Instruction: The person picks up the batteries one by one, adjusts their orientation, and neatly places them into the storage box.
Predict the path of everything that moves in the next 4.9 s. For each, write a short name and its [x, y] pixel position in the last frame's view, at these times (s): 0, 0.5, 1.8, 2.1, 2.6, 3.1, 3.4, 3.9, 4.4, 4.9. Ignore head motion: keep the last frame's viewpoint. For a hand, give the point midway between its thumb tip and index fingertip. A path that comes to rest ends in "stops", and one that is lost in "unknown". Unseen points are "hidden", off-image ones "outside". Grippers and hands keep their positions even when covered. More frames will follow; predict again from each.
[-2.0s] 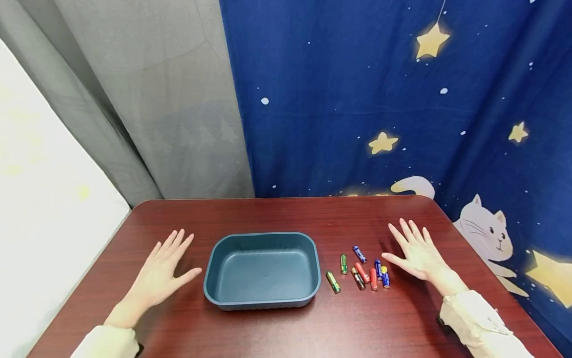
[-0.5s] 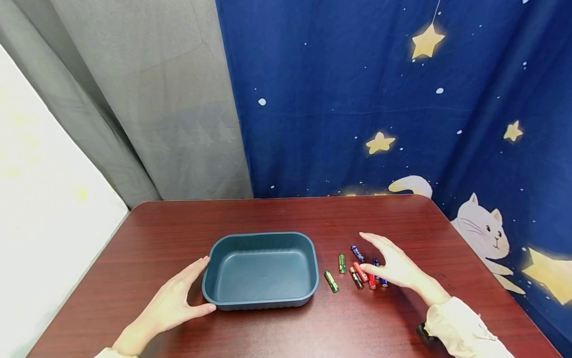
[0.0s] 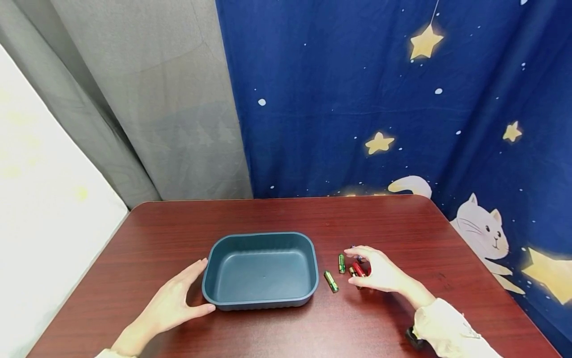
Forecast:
green battery: [332, 281] [332, 281] [333, 274] [331, 258] [312, 246] [277, 245] [258, 253] [233, 267] [223, 276] [220, 277]
right hand: [343, 268] [331, 281] [329, 276] [327, 261] [306, 248] [272, 248] [252, 256] [228, 269] [218, 279] [216, 282]

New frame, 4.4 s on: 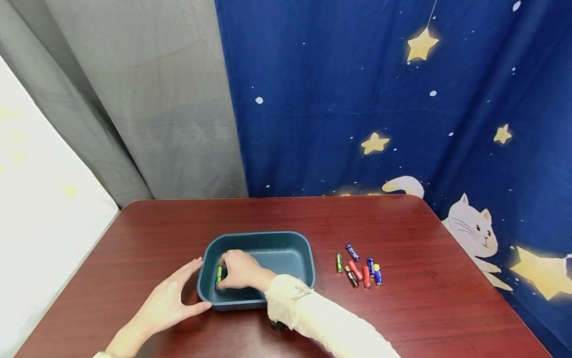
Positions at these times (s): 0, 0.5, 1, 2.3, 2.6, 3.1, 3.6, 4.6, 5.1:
green battery: [340, 263] [340, 263] [340, 263] [340, 263] [340, 263] [340, 263] [341, 263] [342, 256] [335, 247]
right hand: [214, 278] [212, 282] [211, 275] [322, 239] [337, 249] [337, 264] [336, 266] [336, 259] [329, 250]

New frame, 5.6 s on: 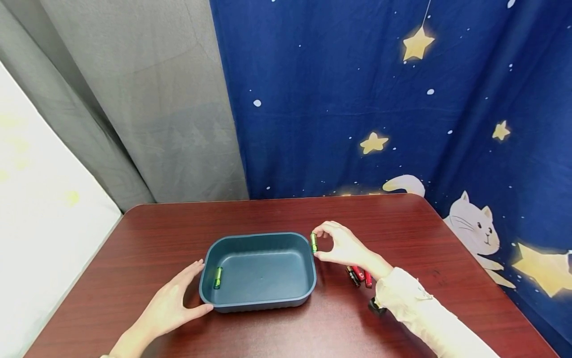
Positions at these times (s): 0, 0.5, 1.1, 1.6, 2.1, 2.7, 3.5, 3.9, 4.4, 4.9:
green battery: [314, 244] [291, 244] [267, 251] [251, 259] [236, 265] [227, 268] [225, 276] stops
right hand: [309, 246] [286, 247] [261, 254] [246, 262] [230, 267] [221, 270] [220, 277] stops

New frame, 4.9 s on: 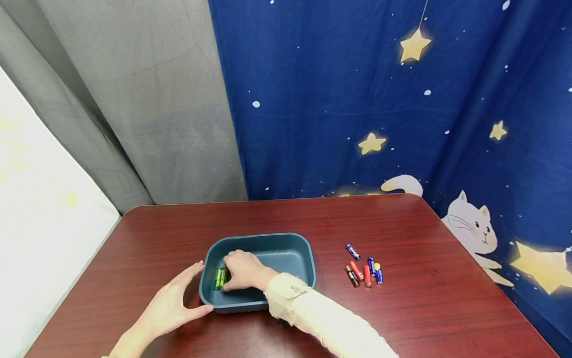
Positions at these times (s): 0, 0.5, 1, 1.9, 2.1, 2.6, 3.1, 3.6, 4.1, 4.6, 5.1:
right hand: [218, 281] [222, 274] [230, 272] [269, 253] [281, 250] [304, 245] [324, 248] [346, 257] [348, 271] [346, 275] [346, 278]

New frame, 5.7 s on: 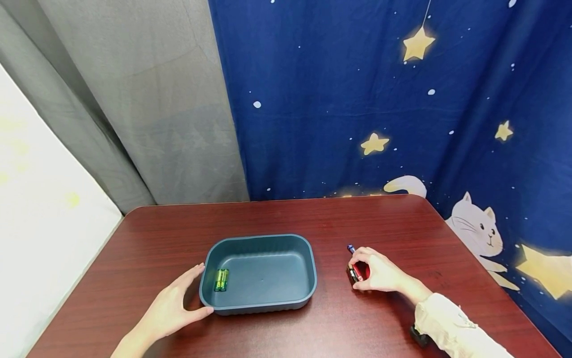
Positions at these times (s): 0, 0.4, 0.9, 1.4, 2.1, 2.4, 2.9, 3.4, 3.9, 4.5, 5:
black and gold battery: [353, 275] [353, 268] [345, 255] [324, 246] [284, 244] [269, 250] [250, 262] [233, 271] [231, 278] stops
right hand: [347, 278] [347, 270] [339, 257] [316, 248] [277, 246] [262, 252] [241, 266] [226, 275] [224, 283] [223, 284] [222, 277]

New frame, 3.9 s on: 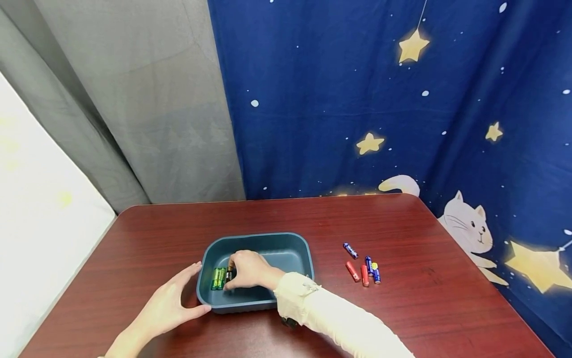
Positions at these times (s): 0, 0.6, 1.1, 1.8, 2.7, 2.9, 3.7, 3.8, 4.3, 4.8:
right hand: [222, 282] [220, 283] [220, 276] [240, 250] [326, 236] [337, 245] [349, 268] [349, 270] [350, 273] [348, 275]

